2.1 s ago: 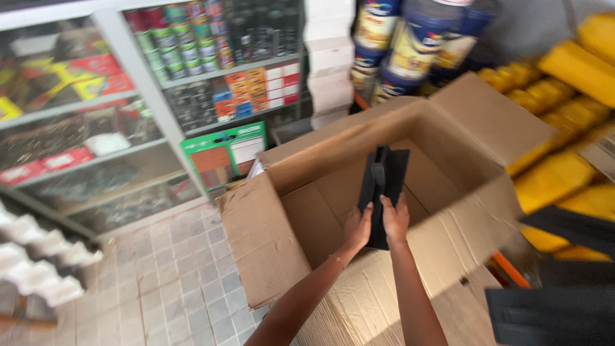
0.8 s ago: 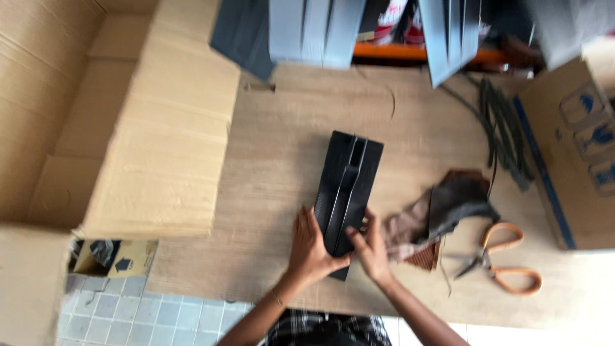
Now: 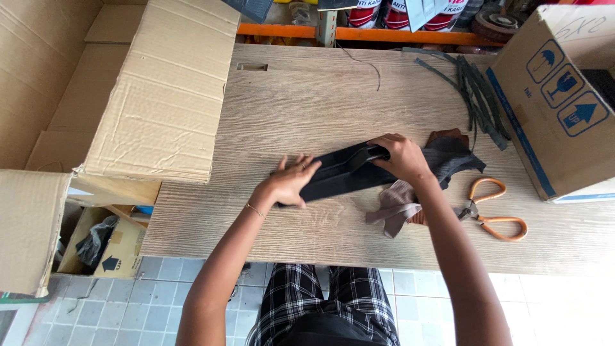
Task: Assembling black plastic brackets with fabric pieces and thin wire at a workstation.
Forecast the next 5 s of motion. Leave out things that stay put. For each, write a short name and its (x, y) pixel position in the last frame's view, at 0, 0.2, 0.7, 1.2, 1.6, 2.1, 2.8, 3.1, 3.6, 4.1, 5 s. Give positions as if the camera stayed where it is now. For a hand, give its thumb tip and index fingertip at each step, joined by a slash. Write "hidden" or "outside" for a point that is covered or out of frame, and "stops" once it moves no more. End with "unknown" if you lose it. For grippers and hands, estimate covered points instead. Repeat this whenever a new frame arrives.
black plastic trowel-like bracket: (334, 173) (341, 160) (318, 155) (358, 168) (356, 168) (357, 167) (358, 170) (357, 168) (358, 169) (357, 170) (355, 165)
brown and dark gray cloth: (430, 178) (430, 178) (422, 181) (433, 173) (426, 171) (427, 169) (444, 133) (438, 138) (441, 137) (432, 127) (425, 124)
left hand: (306, 214)/(317, 161) (317, 169)/(316, 139) (385, 171)/(344, 137) (351, 213)/(373, 165) (360, 219)/(367, 164) (361, 220)/(368, 167) (363, 221)/(371, 169) (363, 220)/(368, 168) (364, 218)/(370, 168) (361, 218)/(367, 168) (362, 211)/(360, 163)
right hand: (374, 163)/(369, 141) (369, 163)/(385, 141) (392, 247)/(387, 231) (397, 192)/(395, 190) (370, 214)/(360, 191) (369, 226)/(364, 196) (380, 132)/(380, 114) (378, 161)/(372, 143) (379, 156)/(375, 137) (365, 136)/(369, 120) (362, 123)/(363, 109)

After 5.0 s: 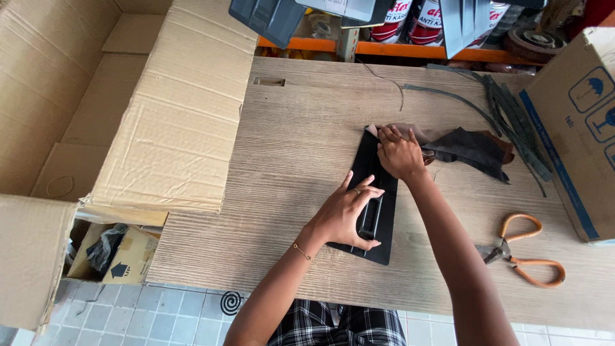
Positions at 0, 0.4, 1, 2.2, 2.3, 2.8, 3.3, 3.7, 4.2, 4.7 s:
brown and dark gray cloth: (448, 148) (419, 144) (434, 137) (450, 145) (451, 151) (434, 205) (457, 174) (462, 157) (435, 195) (428, 195)
left hand: (378, 246)/(377, 192) (378, 247)/(379, 194) (380, 246)/(377, 195) (380, 244)/(379, 190) (379, 242)/(379, 188) (378, 242)/(379, 183) (380, 242)/(376, 188) (377, 251)/(378, 189) (376, 246)/(375, 184) (374, 242)/(371, 169)
right hand: (379, 144)/(380, 128) (366, 171)/(360, 159) (370, 141)/(370, 123) (386, 161)/(394, 136) (389, 178)/(393, 150) (373, 277)/(372, 237) (387, 192)/(385, 167) (390, 151)/(393, 130) (384, 246)/(378, 225) (371, 213)/(366, 192)

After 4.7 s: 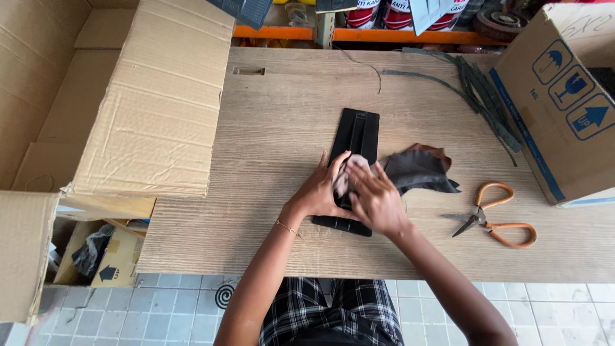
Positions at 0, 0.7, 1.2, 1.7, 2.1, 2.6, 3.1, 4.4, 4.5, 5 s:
brown and dark gray cloth: (404, 171) (400, 167) (413, 137) (412, 133) (409, 132) (412, 117) (393, 116) (418, 158) (419, 157) (427, 142)
left hand: (356, 221)/(350, 151) (360, 220)/(337, 144) (361, 220)/(357, 159) (361, 220)/(356, 159) (360, 219)/(355, 160) (359, 221)/(355, 164) (361, 220)/(355, 165) (360, 218)/(354, 160) stops
right hand: (352, 193)/(346, 173) (359, 179)/(350, 158) (352, 141)/(354, 121) (358, 140)/(357, 126) (358, 152)/(351, 145) (346, 120)/(357, 101) (342, 148)/(337, 136) (368, 210)/(365, 184) (371, 208)/(368, 178) (367, 169)/(360, 152)

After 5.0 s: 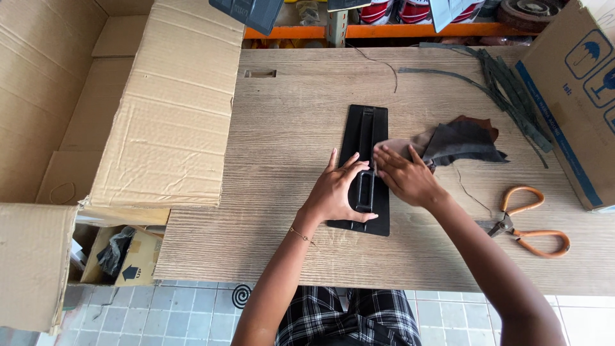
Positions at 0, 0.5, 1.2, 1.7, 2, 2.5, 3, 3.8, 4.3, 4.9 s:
black plastic trowel-like bracket: (363, 170) (361, 168) (360, 167) (361, 167) (361, 168) (359, 167) (360, 168) (355, 166) (357, 178) (355, 181)
brown and dark gray cloth: (444, 144) (441, 119) (433, 172) (450, 138) (449, 127) (441, 122) (442, 121) (431, 123) (439, 161) (444, 154)
left hand: (376, 220)/(366, 162) (374, 217)/(362, 160) (374, 216)/(361, 159) (374, 213)/(360, 160) (374, 213)/(360, 159) (374, 214)/(360, 160) (373, 216)/(359, 161) (367, 208)/(357, 158) (328, 196)/(357, 171) (319, 202)/(357, 175)
right hand: (381, 174)/(373, 155) (374, 122)/(377, 106) (375, 229)/(371, 202) (383, 147)/(378, 138) (382, 117)/(381, 105) (366, 130)/(375, 118) (369, 118)/(375, 106) (363, 131)/(369, 111) (363, 195)/(366, 166) (364, 171)/(371, 151)

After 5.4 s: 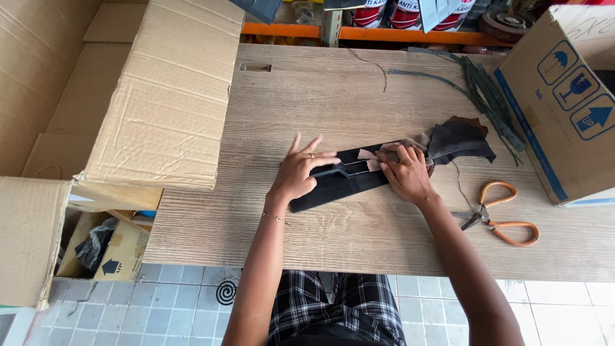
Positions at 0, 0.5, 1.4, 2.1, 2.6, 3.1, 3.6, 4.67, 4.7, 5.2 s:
black plastic trowel-like bracket: (348, 175) (343, 174) (335, 192) (332, 190) (333, 195) (334, 193) (332, 193) (336, 194) (335, 194) (336, 188)
brown and dark gray cloth: (439, 144) (438, 173) (420, 188) (421, 151) (414, 160) (429, 153) (414, 151) (428, 157) (427, 158) (415, 187)
left hand: (305, 174)/(339, 169) (318, 156)/(298, 123) (336, 131)/(338, 118) (337, 131)/(343, 118) (340, 134)/(351, 126) (342, 133)/(352, 125) (340, 132)/(351, 123) (342, 132)/(351, 124) (342, 132)/(351, 124) (342, 127)/(347, 120)
right hand: (382, 164)/(377, 155) (367, 200)/(377, 178) (354, 236)/(348, 206) (350, 153)/(348, 131) (348, 198)/(342, 173) (356, 162)/(359, 135) (342, 166)/(340, 152) (357, 176)/(356, 150) (357, 181)/(355, 156) (352, 239)/(343, 208)

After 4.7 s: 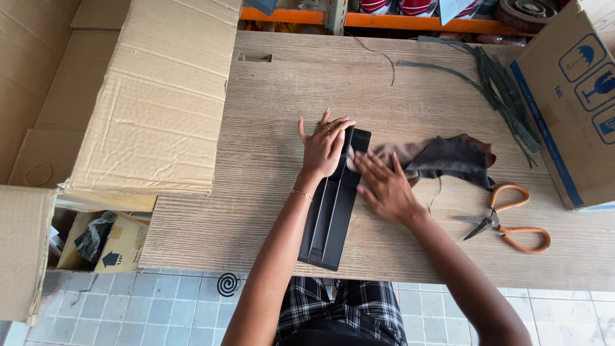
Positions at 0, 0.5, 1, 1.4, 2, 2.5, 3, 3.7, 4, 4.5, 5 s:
black plastic trowel-like bracket: (334, 196) (336, 190) (336, 188) (338, 185) (337, 184) (336, 183) (336, 187) (335, 185) (336, 183) (327, 183) (331, 168)
brown and dark gray cloth: (434, 161) (420, 194) (429, 178) (410, 193) (414, 187) (408, 190) (411, 163) (410, 162) (418, 166) (447, 180) (460, 185)
left hand: (342, 130)/(353, 121) (342, 125)/(348, 117) (357, 153)/(343, 113) (359, 153)/(344, 112) (356, 147)/(343, 110) (330, 125)/(343, 108) (322, 124)/(338, 107) (356, 156)/(335, 108) (360, 163)/(334, 109) (371, 175)/(374, 126) (372, 214)/(393, 161)
right hand: (357, 184)/(356, 155) (351, 247)/(341, 214) (352, 201)/(348, 173) (345, 257)/(337, 221) (326, 236)/(334, 205) (331, 249)/(330, 208) (326, 190)/(332, 150) (343, 152)/(339, 122) (348, 120)/(346, 103) (402, 147)/(390, 138) (405, 172)/(395, 162)

